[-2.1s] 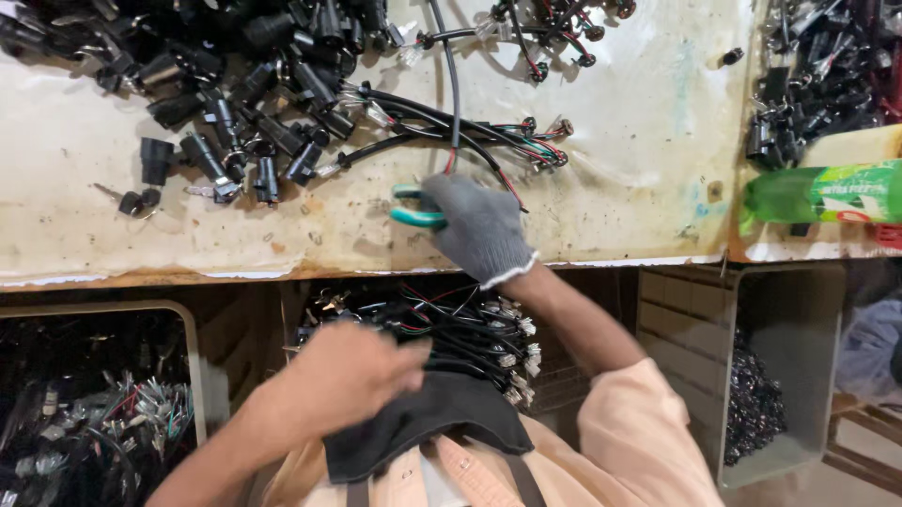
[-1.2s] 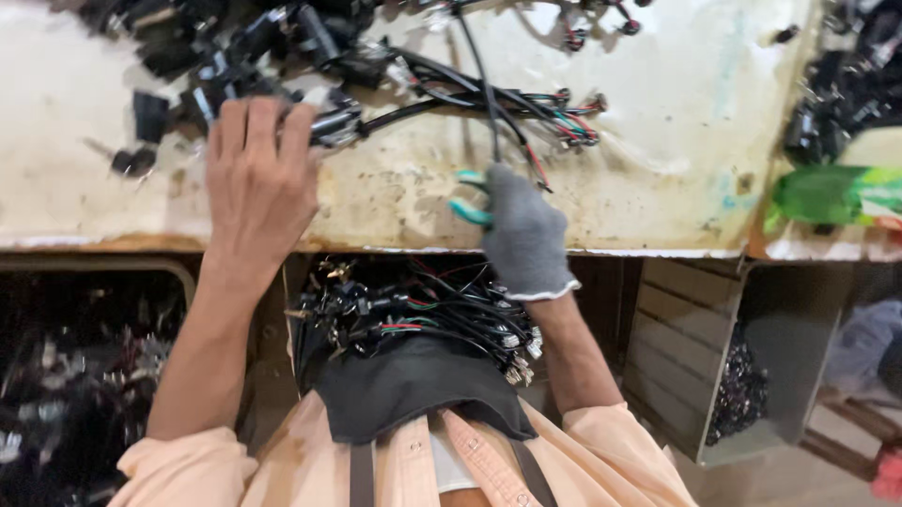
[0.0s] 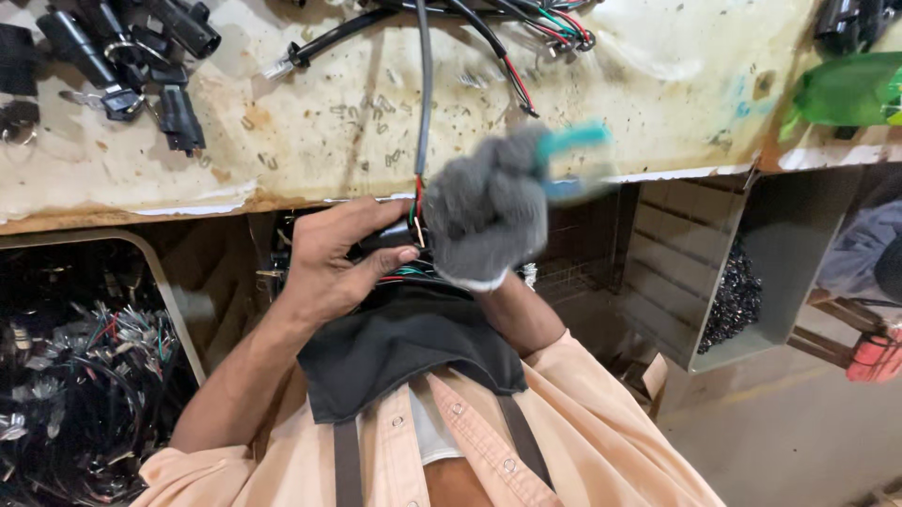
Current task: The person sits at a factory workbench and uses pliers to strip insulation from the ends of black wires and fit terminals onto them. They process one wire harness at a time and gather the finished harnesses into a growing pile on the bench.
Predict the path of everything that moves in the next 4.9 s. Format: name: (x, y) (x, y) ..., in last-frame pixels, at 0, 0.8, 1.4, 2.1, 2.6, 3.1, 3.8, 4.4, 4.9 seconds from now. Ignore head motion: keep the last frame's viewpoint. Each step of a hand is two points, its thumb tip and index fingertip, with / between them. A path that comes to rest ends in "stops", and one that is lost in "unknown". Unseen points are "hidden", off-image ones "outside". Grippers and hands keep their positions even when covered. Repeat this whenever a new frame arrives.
teal-handled pliers: (558, 162) (514, 132) (492, 102) (595, 242) (512, 108) (457, 21) stops
black-sleeved wire harness: (472, 20) (472, 20) outside (321, 120) (488, 273) hidden hidden hidden hidden
black ignition lock cylinder: (386, 242) (344, 308) hidden hidden hidden hidden hidden hidden hidden
black ignition lock cylinder: hidden hidden (352, 190) (389, 258) (372, 252) hidden hidden hidden hidden
bundle of wired ignition switches: (409, 270) (409, 270) (409, 270) (409, 270) (409, 270) (448, 255) (452, 282) (429, 292) (409, 293)
left hand: (412, 258)/(403, 214) (316, 193)/(338, 165) (354, 210)/(372, 172) (407, 266)/(408, 226) (394, 289)/(391, 250) (454, 299)/(450, 203) (453, 321)/(462, 213) (460, 321)/(493, 218) (441, 313)/(487, 204)
right hand: (496, 186)/(495, 191) (492, 124)/(513, 107) (484, 95)/(498, 74) (542, 236)/(536, 243) (541, 87)/(551, 76) (720, 247)/(726, 259) (461, 332)/(459, 319) (455, 318)/(450, 295) (459, 310)/(449, 291)

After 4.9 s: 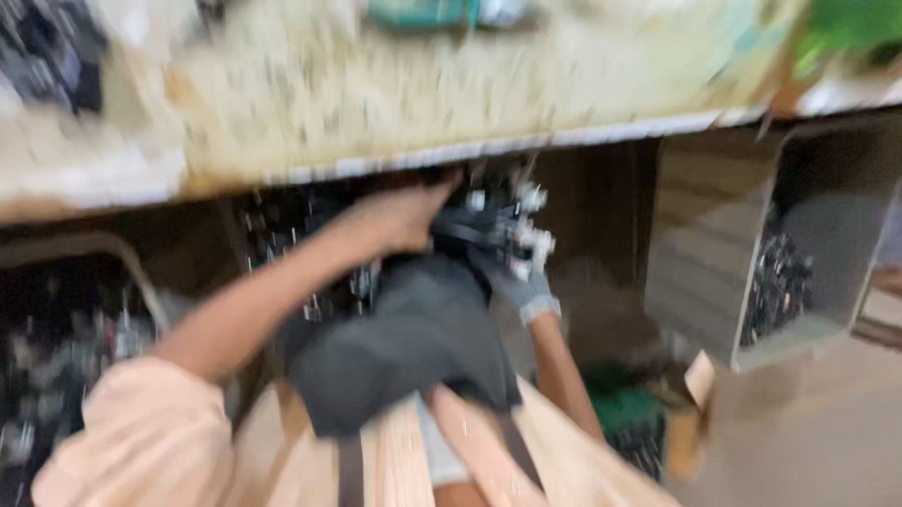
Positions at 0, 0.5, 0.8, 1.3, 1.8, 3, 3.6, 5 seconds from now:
teal-handled pliers: (444, 11) (444, 11) (444, 11) (444, 11) (444, 11) (444, 11) outside outside
bundle of wired ignition switches: (416, 232) (405, 225) (419, 217) (15, 332) hidden outside outside outside
left hand: (440, 240)/(478, 134) (430, 243)/(461, 154) (405, 249)/(405, 165) outside unknown
right hand: (464, 249)/(456, 235) (406, 236)/(410, 216) (467, 242)/(466, 220) (202, 101)/(193, 27) (76, 239)/outside outside (181, 68)/(110, 4) outside

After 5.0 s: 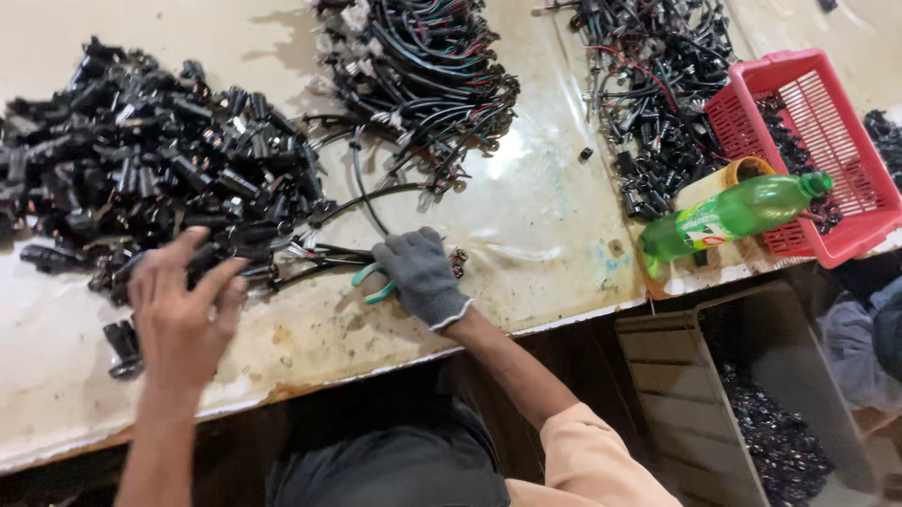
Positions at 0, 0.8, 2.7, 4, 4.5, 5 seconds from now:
teal-handled pliers: (376, 282) (409, 273) (382, 360) (436, 406) (516, 346) (465, 324)
gray-sleeved wire harness: (366, 201) (366, 201) (357, 301) (347, 308) (358, 317) hidden
left hand: (254, 275)/(254, 251) (316, 446)/(335, 419) (331, 301)/(299, 258) (372, 390)/(370, 367) (381, 412)/(375, 379) (294, 352)/(302, 328)
right hand: (380, 266)/(377, 248) (382, 270)/(376, 250) (387, 345)/(388, 326) (378, 379)/(378, 369) (433, 345)/(441, 342) (434, 313)/(434, 291)

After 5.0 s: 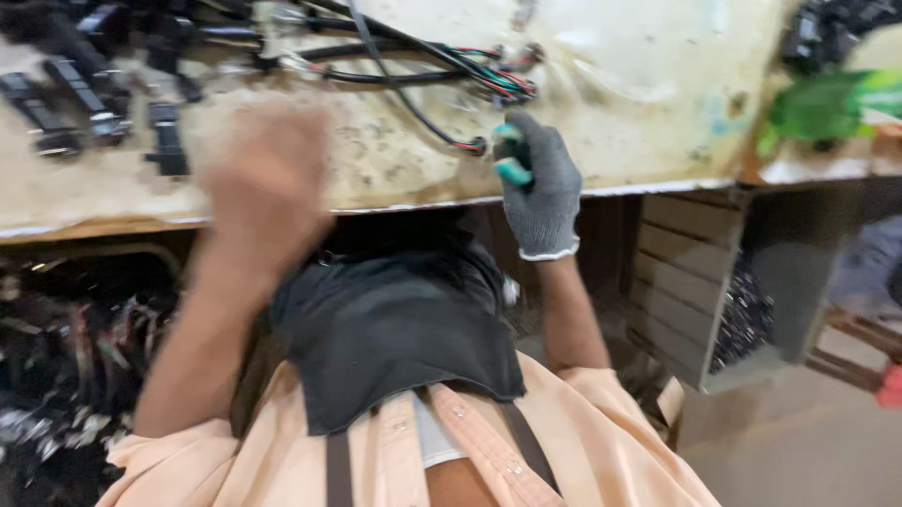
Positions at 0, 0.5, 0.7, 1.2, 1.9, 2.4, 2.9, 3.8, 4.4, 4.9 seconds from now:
teal-handled pliers: (510, 155) (428, 160) (488, 129) (414, 260) (439, 280) (546, 209) (548, 181) (470, 156) (470, 208) (471, 196)
black-sleeved wire harness: (399, 93) (373, 60) (413, 5) (308, 192) (323, 183) (325, 134) (361, 174) hidden hidden (428, 230)
black ignition lock cylinder: hidden (260, 125) (352, 206) (368, 246) (385, 262) (397, 236) (407, 269) hidden hidden hidden
left hand: (314, 168)/(325, 136) (291, 125)/(242, 80) (368, 215)/(375, 180) (393, 250)/(404, 222) (410, 247)/(422, 241) (407, 239)/(421, 222) (442, 282)/(438, 237) outside outside (310, 264)/(305, 251)
right hand: (507, 151)/(518, 121) (458, 168)/(464, 157) (462, 148)/(467, 135) (404, 242)/(396, 226) (422, 266)/(415, 248) (487, 225)/(492, 212) (501, 208)/(511, 175) (484, 162)/(484, 123) (483, 193)/(483, 175) (488, 192)/(490, 178)

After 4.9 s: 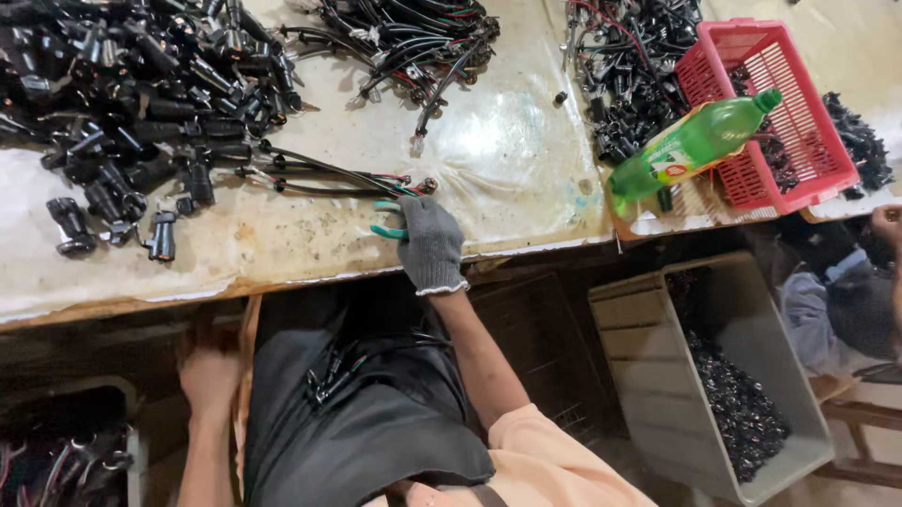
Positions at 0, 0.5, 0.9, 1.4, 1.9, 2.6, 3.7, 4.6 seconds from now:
teal-handled pliers: (390, 220) (392, 214) (383, 187) (382, 175) (385, 179) (372, 221) (415, 221) (380, 186)
black ignition lock cylinder: hidden hidden hidden hidden hidden (282, 156) (323, 272) hidden
black-sleeved wire harness: hidden hidden hidden hidden (317, 148) (316, 184) (289, 210) hidden
left hand: (259, 302)/(257, 301) (134, 321)/(133, 313) (151, 221)/(148, 219) (299, 24)/outside (240, 76)/(232, 44) (273, 161)/(295, 135) (341, 271)/(347, 261) (202, 231)/(171, 212)
right hand: (405, 219)/(400, 198) (404, 215)/(399, 194) (375, 187)/(390, 158) (377, 175)/(386, 146) (390, 177)/(389, 156) (392, 220)/(394, 208) (373, 229)/(374, 219) (394, 190)/(387, 163)

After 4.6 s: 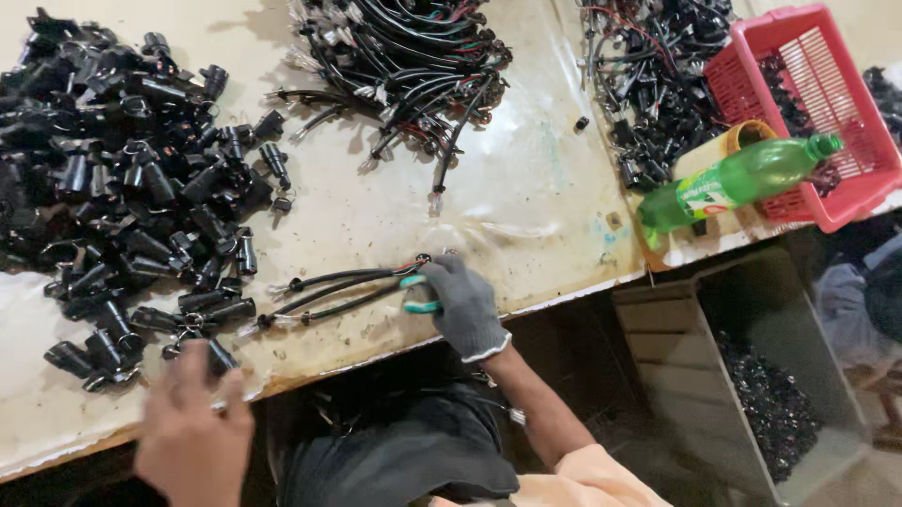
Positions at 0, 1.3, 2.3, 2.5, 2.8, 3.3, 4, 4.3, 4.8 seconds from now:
teal-handled pliers: (420, 294) (444, 333) (404, 407) (395, 413) (429, 387) (483, 325) (522, 317) (501, 330) (437, 392)
black ignition lock cylinder: (218, 358) (349, 396) (367, 400) (367, 402) (376, 398) hidden hidden hidden hidden
dark harness with green wire: hidden (351, 281) (377, 248) stops
small round black contact cap: hidden hidden hidden hidden (396, 383) (439, 323) (476, 318) (458, 341) hidden
black ignition lock cylinder: hidden hidden hidden hidden hidden hidden (387, 350) (398, 365) (392, 371)
left hand: (248, 369)/(214, 356) (369, 394)/(370, 385) (383, 405)/(383, 358) (376, 415)/(378, 361) (374, 407)/(374, 369) (297, 234)/(298, 197) (397, 360)/(401, 326) (408, 383)/(411, 344) (403, 388)/(404, 339)
right hand: (434, 293)/(426, 271) (433, 329)/(427, 327) (397, 411)/(390, 380) (401, 410)/(382, 388) (417, 381)/(410, 370) (452, 326)/(449, 326) (482, 320)/(482, 321) (458, 339)/(458, 335) (427, 400)/(411, 358)

